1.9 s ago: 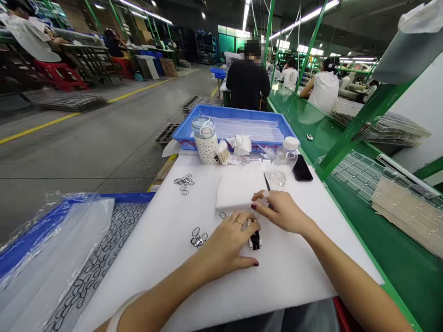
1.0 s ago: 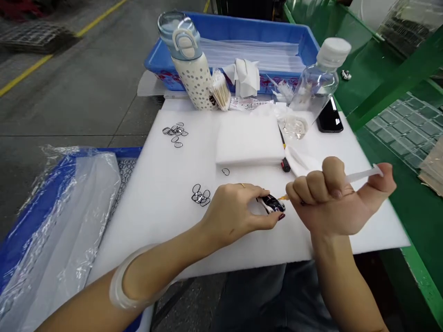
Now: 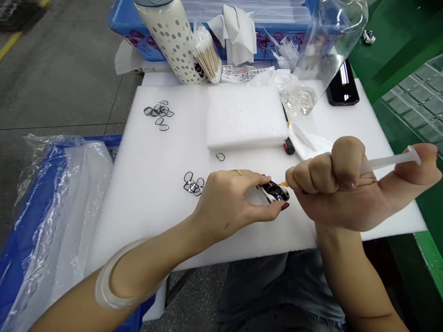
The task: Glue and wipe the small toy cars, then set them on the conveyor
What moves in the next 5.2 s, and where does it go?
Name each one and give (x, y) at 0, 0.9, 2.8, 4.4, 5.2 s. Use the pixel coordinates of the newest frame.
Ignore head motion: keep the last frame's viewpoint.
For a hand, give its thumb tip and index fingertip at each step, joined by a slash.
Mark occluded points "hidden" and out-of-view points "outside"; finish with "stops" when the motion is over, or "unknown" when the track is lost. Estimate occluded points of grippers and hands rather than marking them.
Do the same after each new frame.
black and white toy car: (274, 192) (276, 196) (271, 200) stops
clear glue syringe: (356, 169) (354, 100) (273, 92) stops
white wiping cloth: (308, 143) (308, 143) outside (408, 98) (399, 113)
clear plastic bottle with white cap: (328, 48) (328, 48) (328, 48) outside (416, 41)
small black-rimmed clear window piece: hidden hidden (172, 180) (247, 186) (247, 186)
left hand: (282, 199)/(272, 185) (277, 206)/(272, 185) (181, 176)/(178, 182) (241, 179)/(246, 176) (245, 182)/(254, 185)
right hand: (425, 133)/(348, 187) (339, 143)/(378, 139) unknown

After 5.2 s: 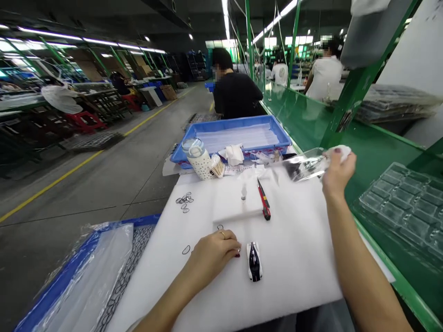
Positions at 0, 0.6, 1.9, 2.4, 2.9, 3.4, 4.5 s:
black and white toy car: (254, 261) (254, 261) (253, 258) (253, 260) (252, 260) (254, 269) (280, 243)
white wiping cloth: (307, 193) (268, 227) (260, 253) (256, 251) (256, 252) (260, 266) (296, 229)
clear plastic bottle with white cap: (309, 158) (273, 167) stops
small black-rimmed clear window piece: (237, 251) (236, 276) hidden hidden hidden hidden hidden
left hand: (234, 247)/(242, 250) (233, 279)/(239, 270) (252, 266)/(255, 260) (248, 267)/(247, 251) (248, 269)/(251, 244) (255, 271)/(253, 257) (247, 268)/(242, 246)

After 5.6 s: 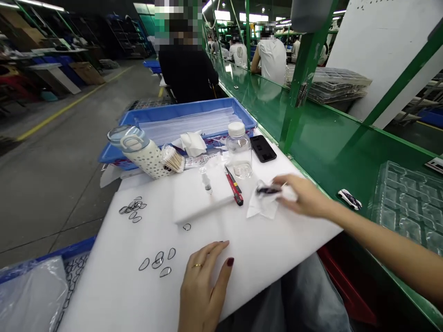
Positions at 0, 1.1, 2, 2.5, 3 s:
black and white toy car: (269, 191) (223, 272) (208, 264) (209, 263) (217, 265)
clear glue syringe: (206, 183) (226, 195) (238, 230) (236, 233) hidden
left hand: (227, 259)/(227, 245) (242, 268)/(235, 247) (239, 256)/(234, 252) (239, 256)/(233, 251) (245, 265)/(233, 249)
right hand: (280, 197)/(275, 183) (213, 207)/(211, 207) (243, 202)/(245, 240) (237, 209)/(245, 243) unknown

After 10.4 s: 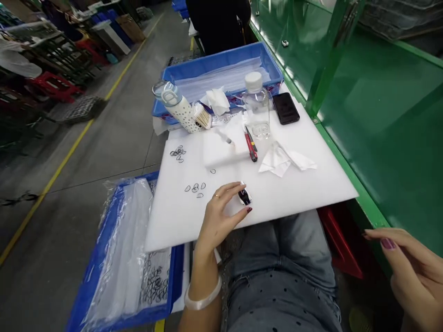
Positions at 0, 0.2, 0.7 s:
left hand: (249, 206)/(247, 188) (244, 202)/(242, 178) (241, 207)/(245, 185)

